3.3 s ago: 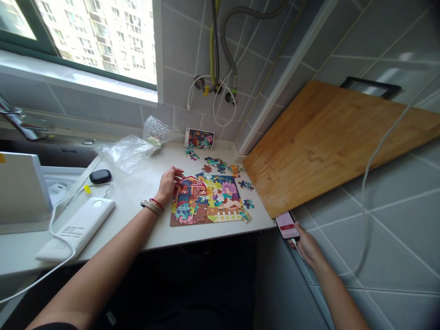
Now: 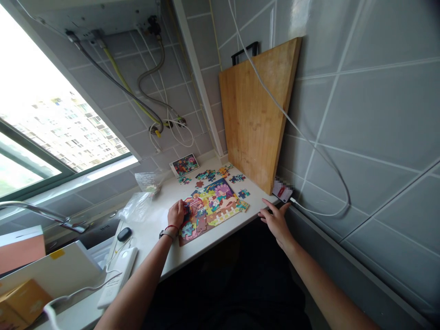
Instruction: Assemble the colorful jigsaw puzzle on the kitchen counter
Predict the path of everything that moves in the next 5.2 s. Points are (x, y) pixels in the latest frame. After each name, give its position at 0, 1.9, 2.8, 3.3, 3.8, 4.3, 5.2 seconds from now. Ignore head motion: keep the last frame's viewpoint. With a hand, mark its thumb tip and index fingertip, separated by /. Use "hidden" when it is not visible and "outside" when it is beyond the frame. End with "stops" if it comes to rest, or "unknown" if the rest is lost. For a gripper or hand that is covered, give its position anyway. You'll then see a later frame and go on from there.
left hand: (181, 200)/(186, 206) (178, 202)/(184, 206) (185, 210)/(188, 201) (189, 216)/(189, 204) (187, 215)/(186, 205) stops
right hand: (258, 208)/(262, 198) (259, 212)/(265, 202) (203, 226)/(195, 219) (197, 214)/(190, 207) (191, 229)/(185, 227) (187, 231)/(183, 230) (192, 225)/(185, 228)

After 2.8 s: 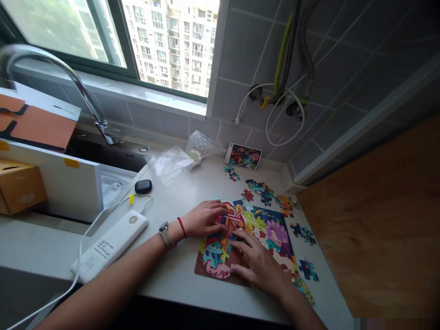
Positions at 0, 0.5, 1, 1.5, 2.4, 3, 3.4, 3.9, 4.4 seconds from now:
left hand: (226, 226)/(233, 214) (221, 233)/(229, 216) (219, 228)/(223, 212) (218, 228)/(223, 214) (216, 229)/(222, 214) (216, 227)/(223, 213) (218, 230)/(223, 213) (221, 220)/(223, 213) (217, 214)/(221, 211)
right hand: (233, 267)/(228, 244) (235, 243)/(229, 222) (221, 262)/(214, 251) (216, 264)/(212, 257) (223, 255)/(213, 252) (214, 263)/(205, 255) (231, 240)/(222, 236) (248, 222)/(242, 220) (235, 244)/(230, 226)

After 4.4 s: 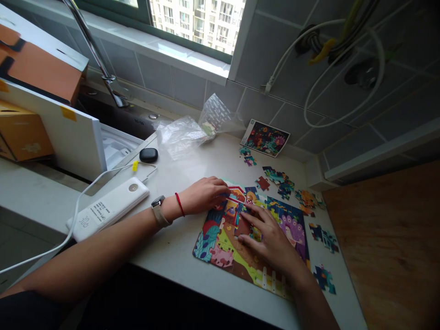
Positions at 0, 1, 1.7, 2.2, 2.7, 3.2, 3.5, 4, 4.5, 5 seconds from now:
teal jigsaw piece: (245, 153) (245, 153) (245, 153) (245, 154) (267, 176) (261, 203) (264, 203) (259, 208) (259, 207) (259, 211)
left hand: (226, 198)/(231, 195) (233, 206)/(238, 202) (248, 168)/(249, 154) (245, 157)/(245, 152) (272, 181)/(261, 166) (260, 200)/(255, 198) (253, 202)/(258, 205) (245, 199)/(258, 201) (248, 207)/(256, 200) (244, 210)/(256, 206)
right hand: (242, 233)/(239, 213) (303, 206)/(289, 210) (267, 209)/(261, 219) (266, 208)/(263, 222) (270, 206)/(269, 203) (272, 205)/(268, 200) (278, 204)/(274, 203) (266, 205)/(264, 206) stops

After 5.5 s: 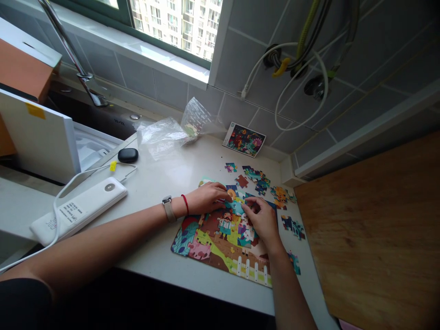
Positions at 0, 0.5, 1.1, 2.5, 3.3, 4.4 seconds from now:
teal jigsaw piece: (236, 208) (243, 207) (241, 210) (250, 205) (245, 204) (247, 224)
left hand: (226, 205)/(232, 203) (229, 229)/(239, 215) (229, 221)/(232, 219) (237, 239)/(240, 234) (232, 234)/(239, 229) (228, 228)/(232, 225)
right hand: (243, 203)/(244, 201) (251, 199)/(249, 201) (250, 202)/(246, 200) (253, 202)/(253, 205) (251, 201)/(247, 197) (253, 219)/(243, 212)

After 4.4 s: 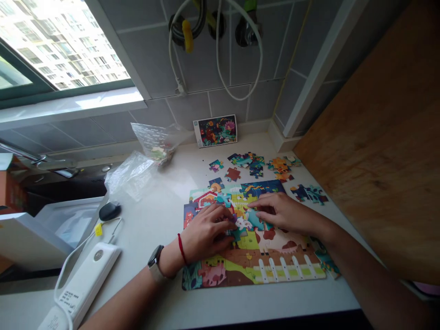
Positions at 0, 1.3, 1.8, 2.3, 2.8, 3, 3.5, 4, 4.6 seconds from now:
teal jigsaw piece: (255, 218) (262, 225) (256, 228) (256, 228) (256, 228) (256, 228) (256, 228) (256, 228) hidden
white and teal jigsaw piece: (293, 160) (293, 160) (293, 160) (293, 160) (295, 161) (291, 164) (297, 166) (295, 167) (248, 219)
left hand: (233, 235)/(237, 230) (236, 245)/(240, 237) (237, 249)/(240, 242) (240, 262)/(254, 242) (243, 261)/(254, 246) (243, 257)/(250, 245) (242, 252)/(246, 239) (239, 246)/(239, 226) (238, 241)/(234, 231)
right hand: (256, 212)/(244, 208) (259, 216)/(258, 214) (292, 161)/(286, 166) (336, 150)/(324, 149) (292, 164)/(290, 158) (284, 172)/(282, 166) (291, 169)/(287, 164) (288, 167)/(285, 165) (260, 225)/(244, 218)

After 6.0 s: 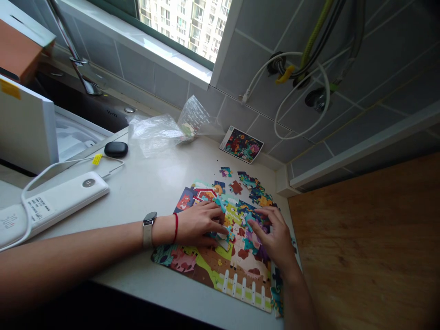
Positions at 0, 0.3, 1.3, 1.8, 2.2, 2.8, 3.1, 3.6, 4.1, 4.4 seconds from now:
white and teal jigsaw piece: (224, 240) (223, 234) (227, 239) (226, 251) (227, 255) stops
left hand: (218, 245)/(226, 235) (217, 246)/(220, 231) (219, 249)/(227, 239) (222, 256)/(231, 245) (220, 228)/(226, 227) (215, 267)/(231, 251) stops
right hand: (247, 224)/(250, 214) (229, 245)/(225, 228) (248, 223)/(246, 213) (245, 228)/(247, 217) (234, 243)/(232, 226) (237, 233)/(232, 219) (234, 238)/(231, 226) (235, 238)/(232, 225) (234, 239)/(231, 226) (232, 242)/(230, 226)

